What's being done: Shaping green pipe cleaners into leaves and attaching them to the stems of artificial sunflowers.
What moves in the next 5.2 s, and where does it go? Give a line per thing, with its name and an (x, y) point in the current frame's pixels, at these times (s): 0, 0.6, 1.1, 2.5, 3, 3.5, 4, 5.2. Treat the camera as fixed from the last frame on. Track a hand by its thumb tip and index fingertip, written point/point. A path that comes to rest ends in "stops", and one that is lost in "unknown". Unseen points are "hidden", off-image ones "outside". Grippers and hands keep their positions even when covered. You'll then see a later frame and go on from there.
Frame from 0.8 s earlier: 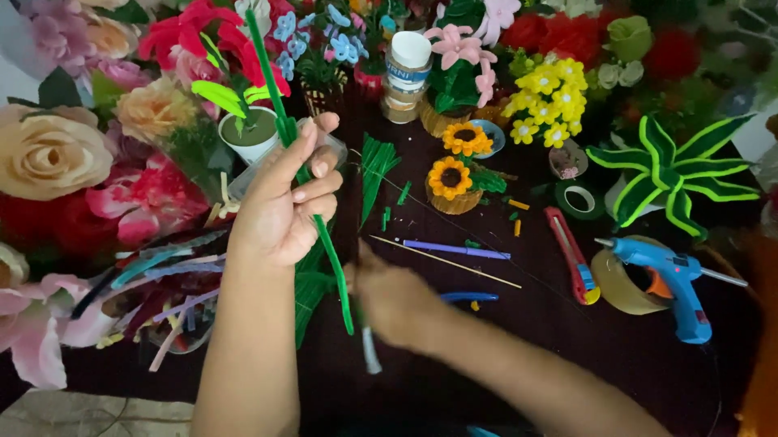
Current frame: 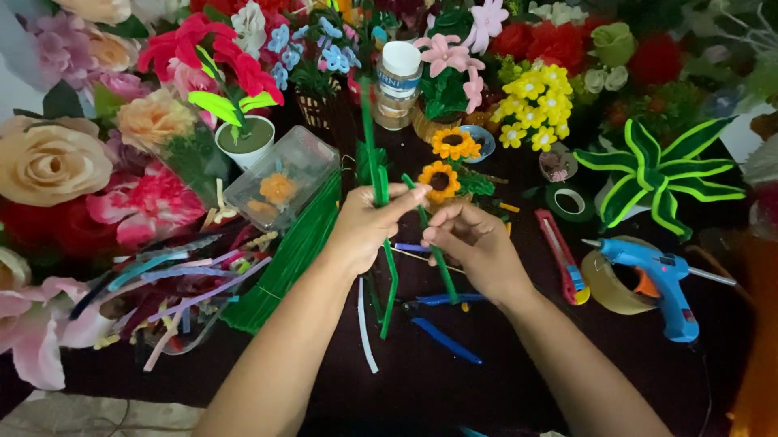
long green pipe cleaner stem: (379, 200) (380, 198) (387, 198) (387, 201) (387, 200) (383, 199) (387, 210) (447, 92)
short green pipe cleaner piece: (434, 243) (420, 230) (438, 199) (436, 222) (434, 204) (435, 203) (409, 270) (409, 270)
left hand: (425, 192)/(426, 186) (434, 194)/(430, 184) (435, 194)/(436, 188) (438, 197)/(439, 193) (432, 195)/(436, 196) (431, 188)/(432, 177) (385, 170)/(409, 160) (332, 159)/(355, 170)
right hand: (421, 232)/(426, 225) (417, 253)/(410, 248) (446, 220)/(447, 231) (436, 222)/(429, 228) (442, 226)/(438, 229) (441, 223)/(444, 215) (421, 248)/(404, 239) (478, 222)/(470, 213)

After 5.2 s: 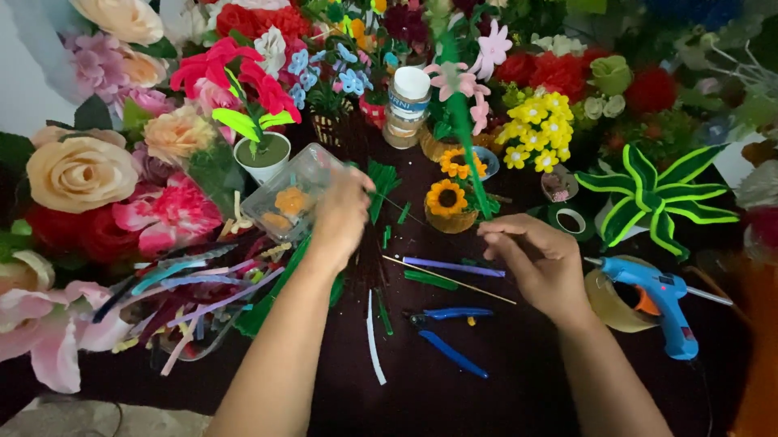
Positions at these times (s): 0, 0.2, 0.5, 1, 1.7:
long green pipe cleaner stem: (459, 115) (411, 141) (381, 198) (366, 204) hidden
left hand: (346, 173)/(367, 185) (411, 228)/(413, 236) (345, 195)/(359, 188) (310, 290)/(310, 249) (321, 322)/(315, 280)
right hand: (486, 237)/(479, 228) (464, 248)/(459, 235) (431, 268)/(420, 259) (343, 291)/(325, 284) (382, 200)/(373, 193)

